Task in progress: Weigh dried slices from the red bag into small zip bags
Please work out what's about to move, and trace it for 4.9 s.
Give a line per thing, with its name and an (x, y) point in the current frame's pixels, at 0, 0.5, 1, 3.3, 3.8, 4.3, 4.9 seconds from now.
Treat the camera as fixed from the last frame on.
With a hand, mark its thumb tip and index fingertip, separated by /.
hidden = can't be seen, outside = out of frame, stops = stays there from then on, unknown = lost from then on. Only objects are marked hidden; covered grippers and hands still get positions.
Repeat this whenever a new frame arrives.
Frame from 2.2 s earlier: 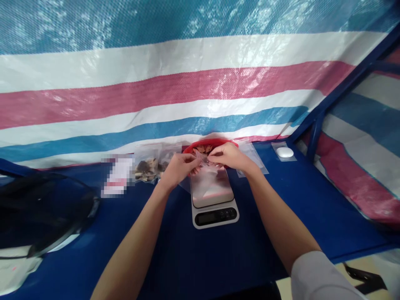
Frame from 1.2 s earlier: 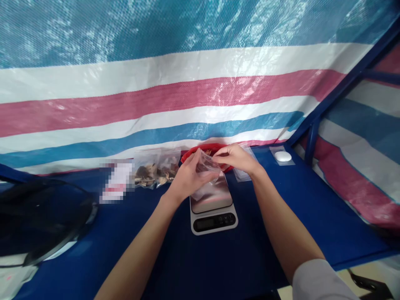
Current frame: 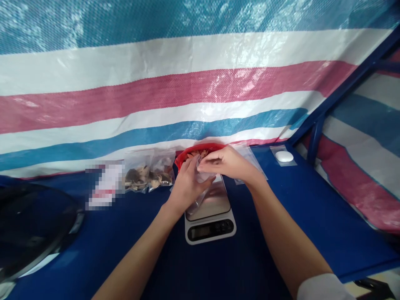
small clear zip bag: (201, 183) (204, 176) (197, 181) (182, 173) (185, 176) (189, 180) (186, 180)
brown dried slice: hidden hidden hidden hidden (214, 149) (201, 163) hidden
left hand: (212, 177)/(204, 155) (215, 185)/(204, 152) (210, 176)/(201, 153) (196, 167)/(188, 151) (198, 170)/(192, 152) (205, 176)/(202, 160) (200, 173)/(195, 153)
right hand: (199, 169)/(202, 173) (205, 160)/(202, 161) (204, 159)/(201, 162) (203, 158)/(201, 156) (207, 151)/(203, 149) (197, 168)/(193, 173) (209, 158)/(202, 152)

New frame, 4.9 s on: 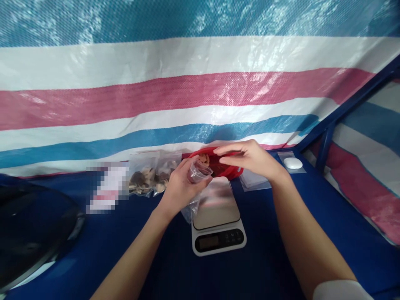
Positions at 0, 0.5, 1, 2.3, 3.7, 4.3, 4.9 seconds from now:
small clear zip bag: (196, 185) (189, 183) (189, 183) (189, 183) (192, 189) (172, 189) (178, 187)
left hand: (210, 178)/(204, 156) (203, 174)/(198, 155) (204, 175)/(198, 155) (203, 174)/(199, 155) (209, 181)/(205, 161) (187, 175)/(183, 159) (196, 177)/(193, 159)
right hand: (221, 162)/(213, 156) (213, 171)/(206, 171) (206, 175)/(203, 171) (207, 172)/(204, 169) (216, 163)/(209, 160) (198, 163)/(196, 164) (206, 166)/(205, 167)

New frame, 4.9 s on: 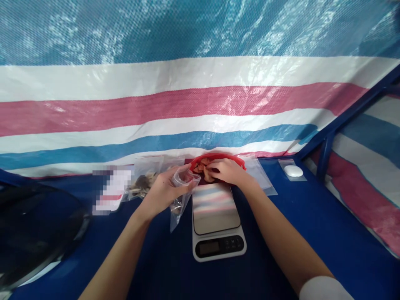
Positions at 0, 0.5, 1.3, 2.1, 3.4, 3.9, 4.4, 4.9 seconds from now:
small clear zip bag: (181, 192) (189, 187) (188, 187) (188, 188) (195, 195) (193, 192) (198, 193) (203, 198)
brown dried slice: hidden hidden hidden (216, 168) (210, 174) hidden hidden hidden
left hand: (198, 182)/(195, 165) (204, 178)/(202, 162) (204, 179)/(201, 163) (202, 179)/(200, 164) (211, 186)/(211, 176) (209, 184)/(206, 166) (210, 186)/(204, 161) (200, 183)/(201, 176)
right hand: (208, 171)/(207, 172) (213, 167)/(208, 162) (212, 169)/(211, 169) (212, 171)/(205, 166) (200, 179)/(195, 183) (198, 181)/(189, 179) (201, 181)/(198, 184) (212, 186)/(209, 184)

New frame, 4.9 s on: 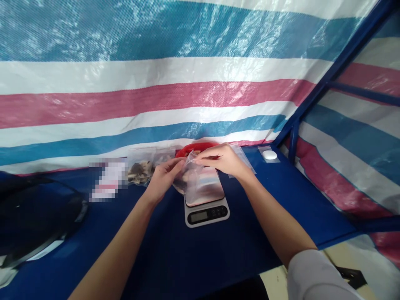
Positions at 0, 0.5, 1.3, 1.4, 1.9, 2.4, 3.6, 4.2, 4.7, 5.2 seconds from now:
small clear zip bag: (191, 175) (203, 178) (210, 182) (209, 182) (206, 181) (206, 181) (206, 181) (207, 183) (207, 183) (207, 180)
left hand: (187, 162)/(189, 160) (199, 163)/(198, 163) (194, 187)/(194, 175) (189, 188)/(189, 177) (179, 200)/(177, 185) (179, 201)/(177, 185) (188, 194)/(190, 183) (200, 191)/(202, 183) (204, 172)/(206, 165) (209, 165)/(206, 166)
right hand: (197, 162)/(194, 163) (211, 171)/(208, 167) (227, 171)/(224, 170) (231, 169)/(228, 169) (235, 188)/(231, 177) (235, 188)/(231, 177) (233, 178)/(230, 172) (227, 181)/(227, 175) (223, 178)/(220, 174) (221, 160)/(217, 156)

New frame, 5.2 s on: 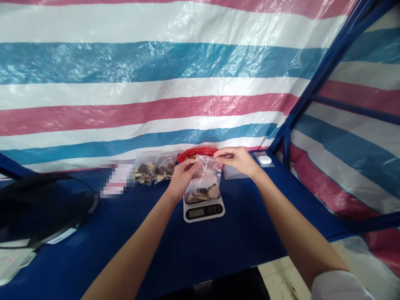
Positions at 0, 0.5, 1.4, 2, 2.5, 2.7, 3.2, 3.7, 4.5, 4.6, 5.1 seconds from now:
small clear zip bag: (204, 178) (201, 179) (201, 184) (201, 185) (202, 187) (203, 188) (202, 188) (203, 190) stops
left hand: (204, 163)/(203, 165) (196, 158)/(196, 162) (190, 163)/(190, 166) (189, 166)/(189, 167) (192, 167)/(192, 171) (193, 168)/(193, 171) (194, 168)/(193, 171) (196, 169)/(195, 170) (199, 169)/(197, 170) stops
right hand: (216, 160)/(213, 157) (209, 159)/(207, 157) (210, 161)/(210, 165) (207, 163)/(208, 165) (206, 163)/(207, 165) (206, 163)/(206, 166) (205, 165)/(205, 168) (204, 166)/(203, 169) (205, 166)/(206, 169) stops

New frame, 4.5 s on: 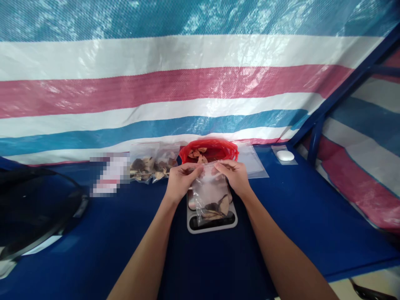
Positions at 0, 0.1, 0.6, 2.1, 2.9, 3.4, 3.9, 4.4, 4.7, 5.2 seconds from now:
small clear zip bag: (211, 193) (212, 193) (211, 192) (214, 191) (212, 191) (213, 189) (207, 182) (190, 162) (171, 149) (163, 155)
left hand: (206, 168)/(204, 167) (209, 168)/(206, 166) (208, 167)/(206, 167) (204, 167)/(203, 167) (208, 167)/(207, 167) (204, 166)/(203, 166) (196, 162)/(196, 165) (162, 155)/(165, 153) (142, 159)/(147, 154) (148, 168)/(153, 161)
right hand: (214, 163)/(214, 166) (214, 163)/(214, 166) (216, 162)/(216, 166) (211, 167)/(210, 170) (216, 165)/(214, 167) (219, 162)/(216, 165) (216, 169)/(214, 165) (195, 162)/(195, 162) (174, 148)/(177, 149) (168, 154)/(168, 148)

